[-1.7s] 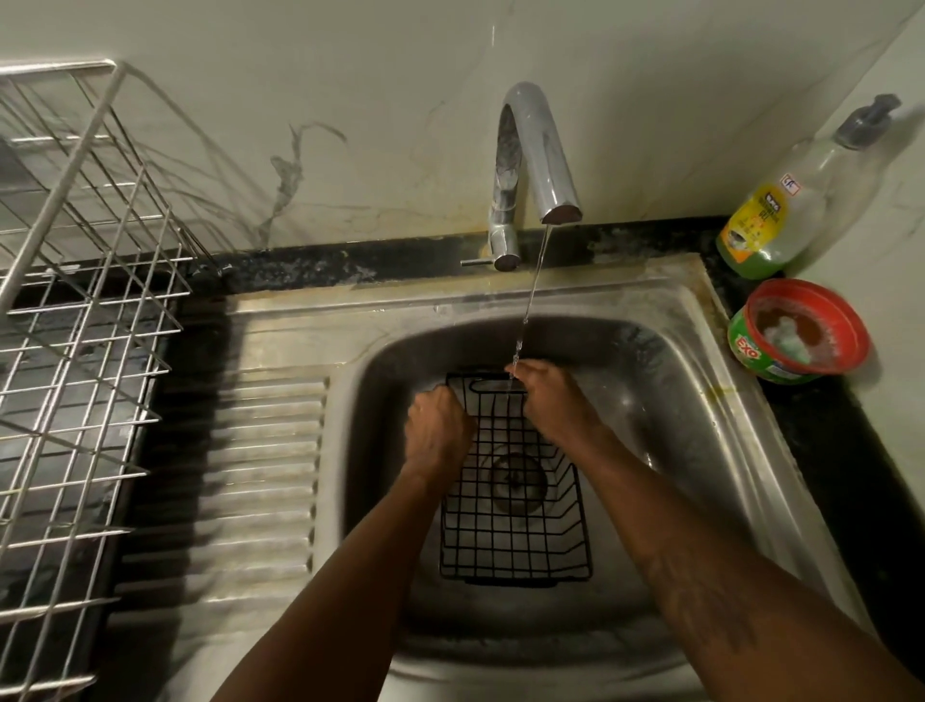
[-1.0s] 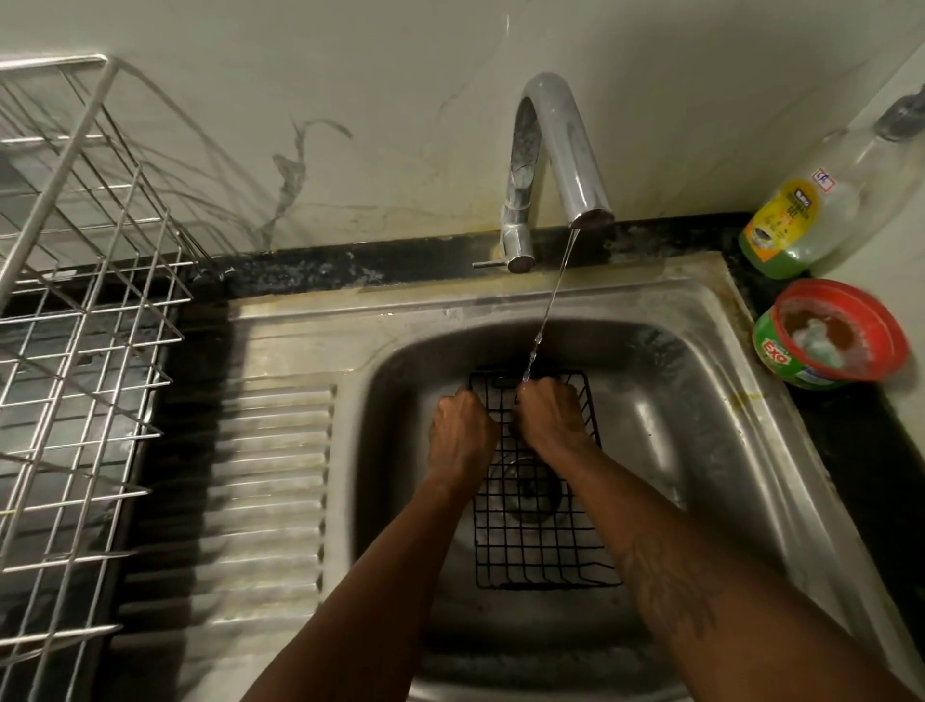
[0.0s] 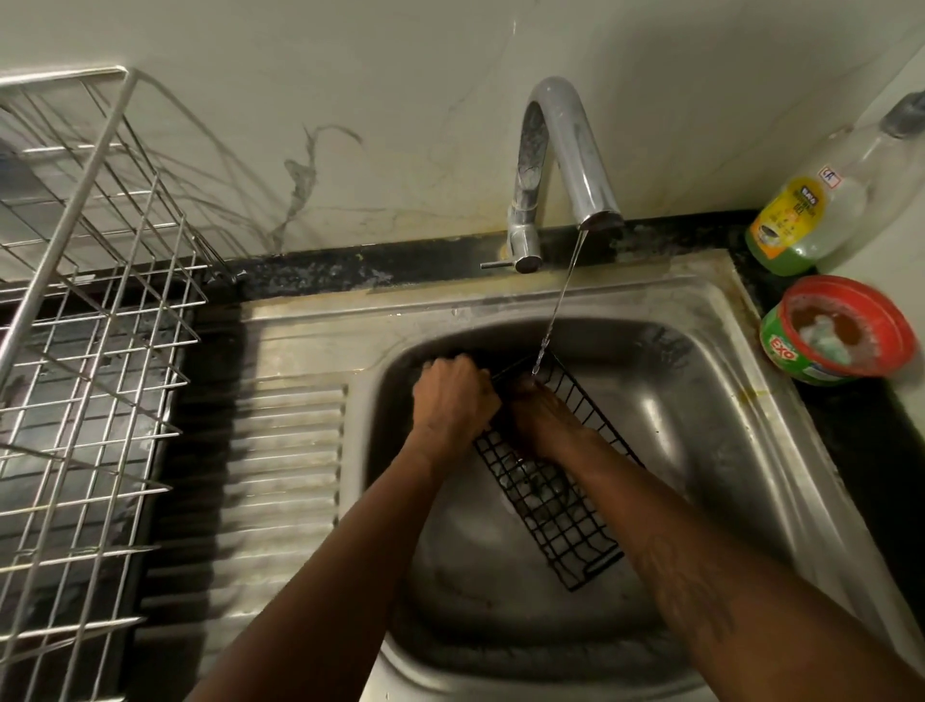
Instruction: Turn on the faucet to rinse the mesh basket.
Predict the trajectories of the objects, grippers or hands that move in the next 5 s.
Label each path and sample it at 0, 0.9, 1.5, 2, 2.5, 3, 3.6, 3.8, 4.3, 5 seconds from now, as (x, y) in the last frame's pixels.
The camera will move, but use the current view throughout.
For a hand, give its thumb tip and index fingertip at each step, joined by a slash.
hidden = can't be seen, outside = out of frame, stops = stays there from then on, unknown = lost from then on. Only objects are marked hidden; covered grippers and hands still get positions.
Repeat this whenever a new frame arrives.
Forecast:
black wire mesh basket: (556, 470) (559, 429) (544, 424) (523, 426) (528, 424) (540, 425) (552, 422) (557, 425) (551, 425) (526, 425)
left hand: (487, 374)/(477, 389) (452, 377)/(468, 413) (430, 389)/(457, 433) (406, 402)/(442, 447) (413, 392)/(446, 439) (429, 382)/(455, 426) (439, 380)/(463, 418) (443, 378)/(468, 417) (441, 384)/(468, 426) (418, 391)/(445, 434)
right hand: (503, 424)/(493, 406) (492, 391)/(487, 382) (495, 408)/(490, 412) (515, 403)/(504, 412) (497, 408)/(485, 412) (481, 412)/(475, 413) (481, 406)/(472, 409) (504, 382)/(497, 380) (529, 381)/(520, 377) (541, 394)/(532, 399)

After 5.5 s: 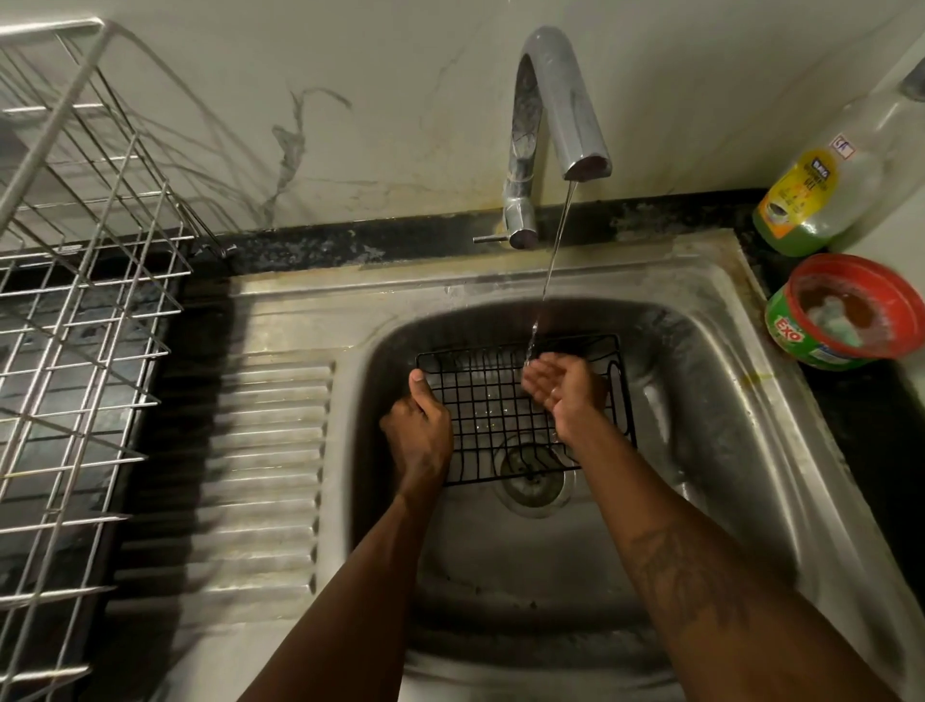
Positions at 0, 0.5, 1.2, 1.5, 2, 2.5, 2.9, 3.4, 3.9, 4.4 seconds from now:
black wire mesh basket: (526, 410) (530, 412) (532, 415) (522, 406) (541, 412) (568, 388) (576, 386) (561, 385) stops
left hand: (411, 370)/(441, 414) (418, 367)/(441, 401) (422, 370)/(451, 418) (411, 369)/(444, 422) (430, 368)/(444, 385) (451, 347)/(456, 368) (468, 318)/(481, 337) (456, 319)/(467, 331) stops
right hand: (545, 365)/(531, 363) (459, 391)/(449, 390) (552, 369)/(545, 374) (541, 386)/(536, 391) (517, 368)/(522, 390) (505, 345)/(541, 371) (483, 323)/(492, 356) (477, 329)/(494, 368) (484, 326)/(496, 367) (482, 322)/(502, 373)

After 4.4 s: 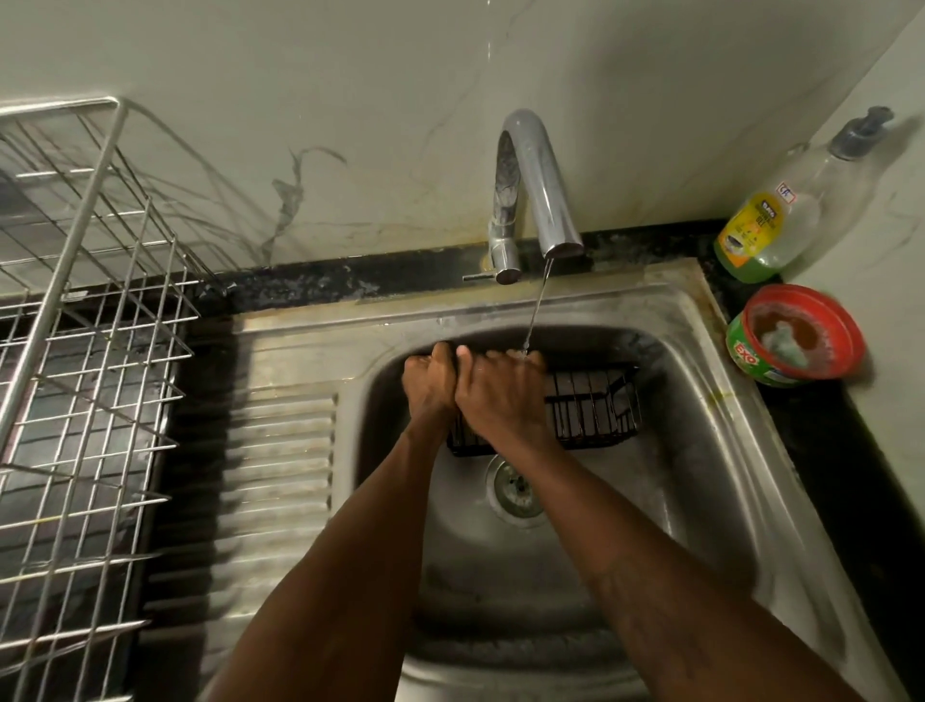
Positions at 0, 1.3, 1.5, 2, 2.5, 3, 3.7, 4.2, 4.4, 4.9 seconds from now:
black wire mesh basket: (541, 408) (545, 410) (546, 410) (544, 388) (551, 387) (550, 388) (532, 391) (529, 392) (538, 390) (537, 391)
left hand: (440, 351)/(452, 359) (448, 348)/(451, 356) (452, 345)/(460, 364) (474, 329)/(484, 359) (474, 306)/(505, 337) (476, 321)/(500, 354) (459, 309)/(475, 338) (457, 317)/(473, 350) (464, 308)/(479, 332) (472, 314)/(489, 327)
right hand: (468, 353)/(488, 398) (546, 337)/(574, 387) (557, 336)/(577, 386) (497, 308)/(529, 325) (496, 299)/(520, 345) (502, 311)/(531, 345) (505, 324)/(521, 344) (476, 347)/(483, 355) (513, 299)/(533, 341) (525, 304)/(546, 346)

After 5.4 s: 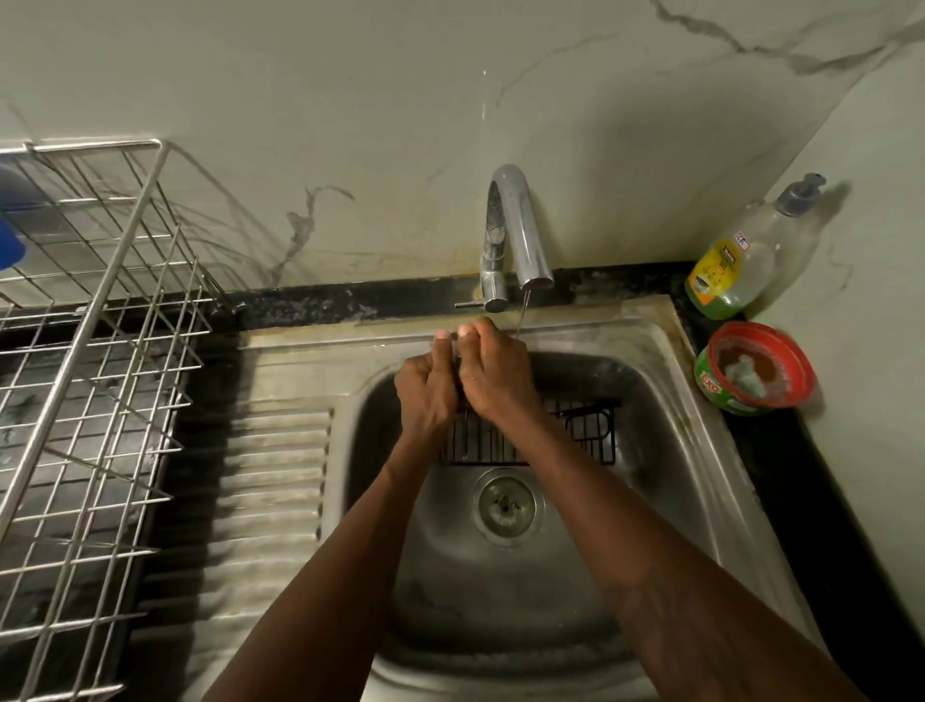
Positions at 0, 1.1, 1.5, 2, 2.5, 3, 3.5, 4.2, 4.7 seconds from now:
black wire mesh basket: (526, 426) (512, 428) (513, 427) (513, 427) (516, 428) (518, 427) (517, 429) (525, 407) (525, 399)
left hand: (442, 337)/(462, 374) (406, 349)/(418, 377) (403, 347)/(419, 387) (404, 350)/(424, 391) (404, 352)/(430, 382) (404, 350)/(430, 379) (437, 349)/(448, 390) (456, 365)/(481, 390) (453, 312)/(469, 350)
right hand: (459, 329)/(456, 348) (521, 352)/(547, 402) (474, 370)/(504, 399) (456, 383)/(478, 409) (436, 392)/(455, 410) (430, 391)/(448, 409) (525, 359)/(542, 406) (466, 326)/(487, 354) (469, 315)/(480, 350)

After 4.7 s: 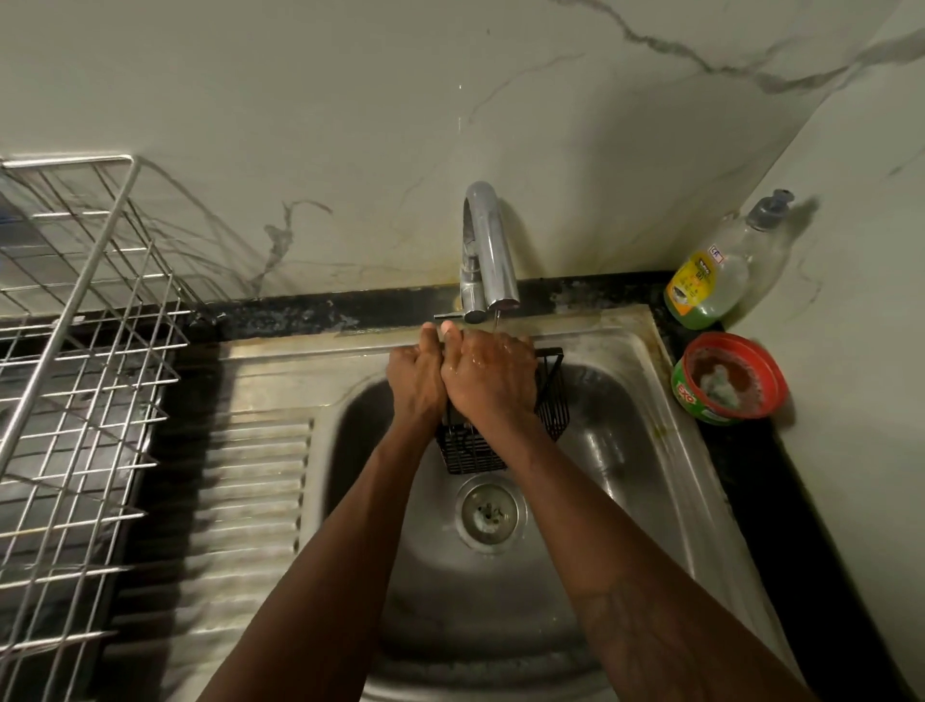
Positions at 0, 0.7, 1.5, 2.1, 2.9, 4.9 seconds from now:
black wire mesh basket: (502, 410) (508, 424) (505, 434) (489, 439) (475, 442) (482, 431)
left hand: (431, 324)/(446, 361) (438, 342)/(453, 370) (409, 362)/(441, 393) (401, 405)/(431, 425) (388, 387)/(398, 419) (424, 447)/(417, 441)
right hand: (445, 328)/(458, 362) (485, 360)/(499, 381) (470, 336)/(480, 353) (421, 380)/(457, 335) (506, 383)/(519, 403) (454, 371)/(471, 382)

